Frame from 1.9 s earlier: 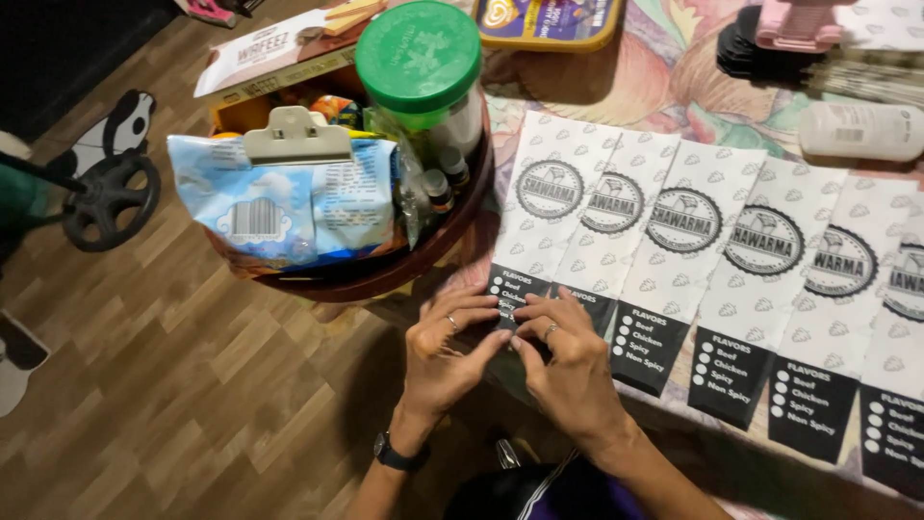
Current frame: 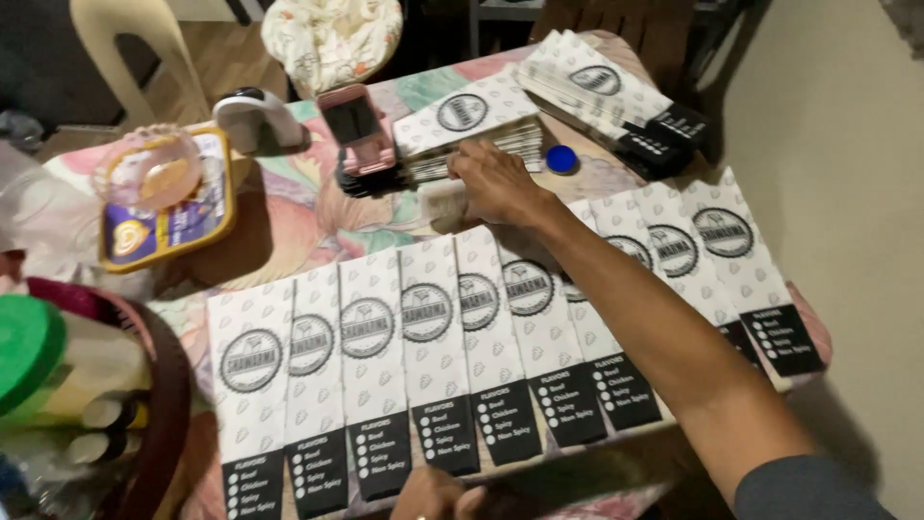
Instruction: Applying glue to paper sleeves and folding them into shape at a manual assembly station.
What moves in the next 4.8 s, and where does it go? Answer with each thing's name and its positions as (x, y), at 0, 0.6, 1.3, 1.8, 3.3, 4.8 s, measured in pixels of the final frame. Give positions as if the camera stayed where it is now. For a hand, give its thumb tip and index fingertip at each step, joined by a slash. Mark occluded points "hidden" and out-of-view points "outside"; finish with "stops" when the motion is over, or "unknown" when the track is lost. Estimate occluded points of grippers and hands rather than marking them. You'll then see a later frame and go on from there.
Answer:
white glue bottle with red nozzle: (453, 201) outside outside outside outside (884, 383)
right hand: (472, 218)/(458, 179) outside (873, 383)/(898, 354) (855, 388)/(870, 375) outside (819, 408)/(834, 392)

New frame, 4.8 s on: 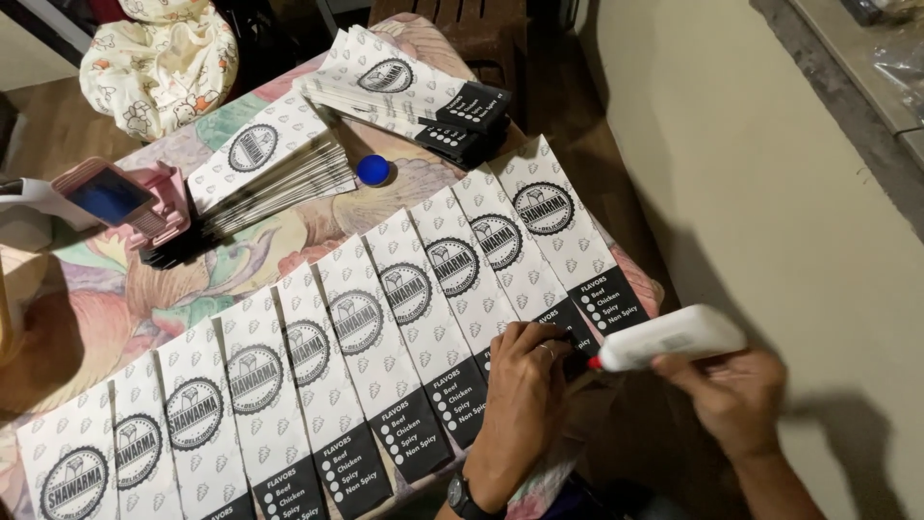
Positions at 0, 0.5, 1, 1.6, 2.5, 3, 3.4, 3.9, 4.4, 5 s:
white glue bottle with red nozzle: (668, 339) (656, 337) (663, 343) (608, 363) (664, 345) (565, 379) (559, 378) (539, 392) (585, 371) (479, 413)
left hand: (560, 350)/(575, 348) (561, 351)/(572, 347) (524, 390)/(520, 375) (534, 416)/(518, 372) (505, 391)/(509, 372) (468, 435)/(469, 403) (475, 436)/(467, 403) (473, 423)/(466, 399) (438, 431)/(421, 401) (403, 478)/(397, 435)
right hand: (657, 360)/(671, 339) (649, 356)/(658, 339) (660, 361)/(678, 340) (599, 386)/(621, 360) (656, 362)/(675, 341) (556, 401)/(571, 363) (550, 401)/(562, 368) (532, 416)/(549, 385) (577, 390)/(596, 344) (473, 440)/(496, 400)

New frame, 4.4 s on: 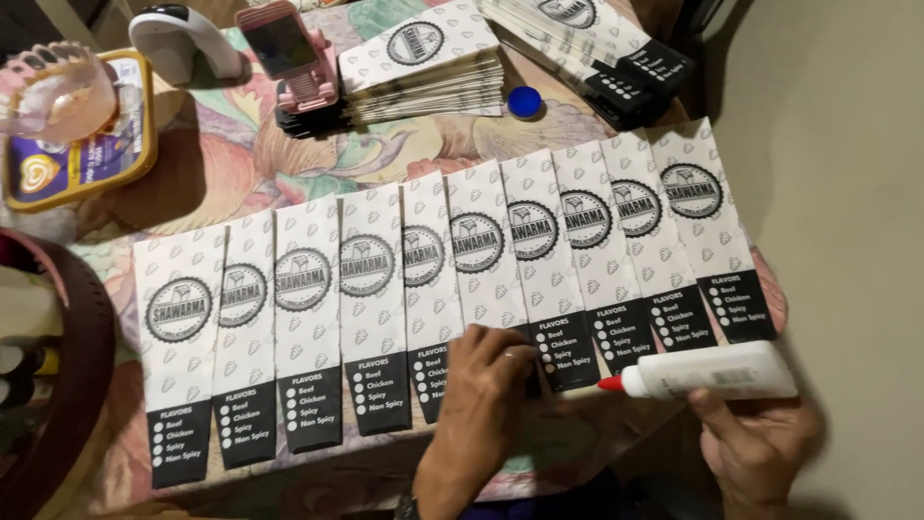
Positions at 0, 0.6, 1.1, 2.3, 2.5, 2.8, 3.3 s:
white glue bottle with red nozzle: (707, 373) (573, 381) (615, 382) (643, 376) (585, 379) (540, 386) (569, 382)
left hand: (546, 384)/(537, 350) (502, 415)/(508, 374) (505, 401)/(508, 377) (461, 383)/(465, 368) (444, 413)/(442, 395) (425, 455)/(441, 393) (438, 419)/(438, 396)
right hand: (695, 388)/(726, 351) (562, 404)/(594, 374) (607, 400)/(643, 364) (630, 390)/(664, 358) (579, 398)/(622, 348) (528, 412)/(557, 372) (557, 404)/(579, 375)

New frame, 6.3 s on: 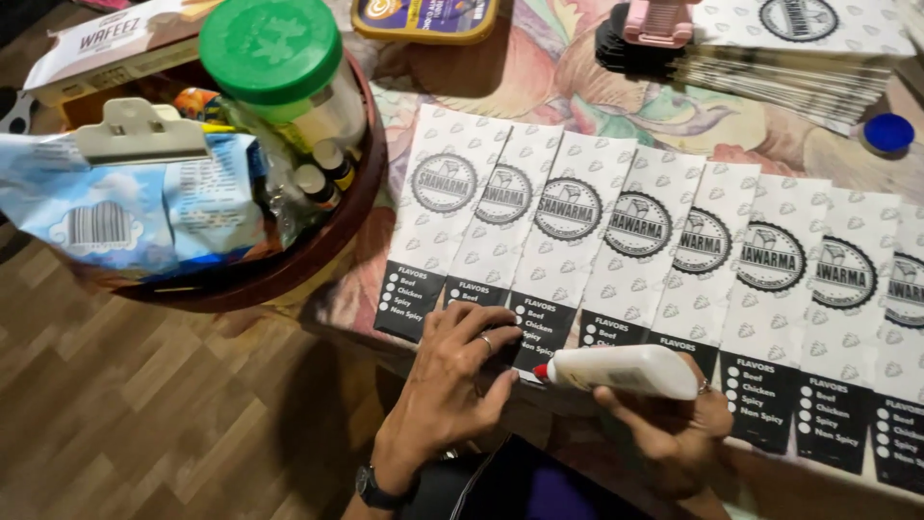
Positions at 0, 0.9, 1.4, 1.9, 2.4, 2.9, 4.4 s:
white glue bottle with red nozzle: (624, 370) (593, 372) (667, 396) (534, 348) (573, 351) (516, 342) (474, 322)
left hand: (513, 373)/(519, 334) (498, 363)/(511, 341) (462, 345)/(475, 327) (444, 359)/(449, 326) (449, 352)/(445, 329) (430, 340)/(444, 325) (392, 334)/(397, 301)
right hand: (602, 390)/(640, 369) (587, 404)/(618, 369) (663, 398)/(577, 445) (566, 363)/(560, 342) (566, 372)/(605, 338) (536, 352)/(556, 340) (478, 341)/(505, 312)

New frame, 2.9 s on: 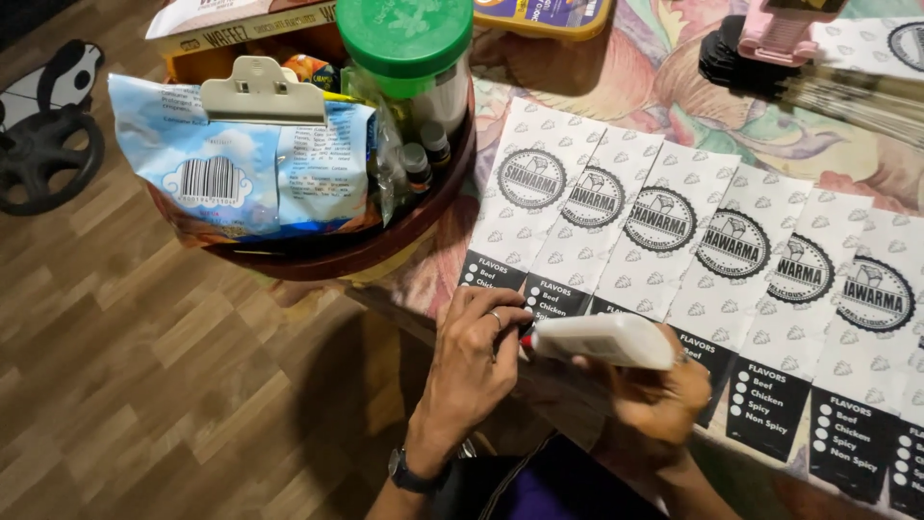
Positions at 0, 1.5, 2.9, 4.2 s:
white glue bottle with red nozzle: (602, 339) (585, 312) (891, 144) outside
left hand: (510, 327)/(527, 313) (471, 316)/(479, 284) (883, 397)/(852, 402) outside
right hand: (609, 354)/(630, 344) (560, 334)/(590, 309) (921, 136)/outside outside

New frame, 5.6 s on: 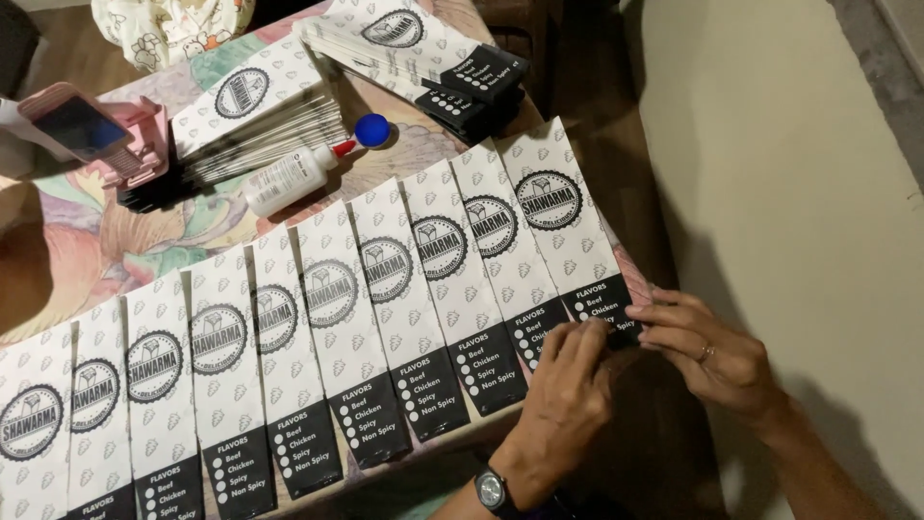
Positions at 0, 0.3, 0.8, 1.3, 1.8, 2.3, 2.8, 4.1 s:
left hand: (605, 356)/(608, 354) (614, 341)/(594, 337) (627, 347)/(593, 334) (625, 356)/(600, 338) (530, 399)/(543, 370) (530, 388)/(539, 389) (533, 381)/(525, 377) (469, 432)/(474, 413)
right hand: (648, 345)/(641, 339) (636, 332)/(648, 337) (627, 322)/(638, 312) (636, 319)/(629, 313) (584, 385)/(570, 365) (583, 377)/(579, 368) (555, 364)/(564, 341) (534, 414)/(513, 400)

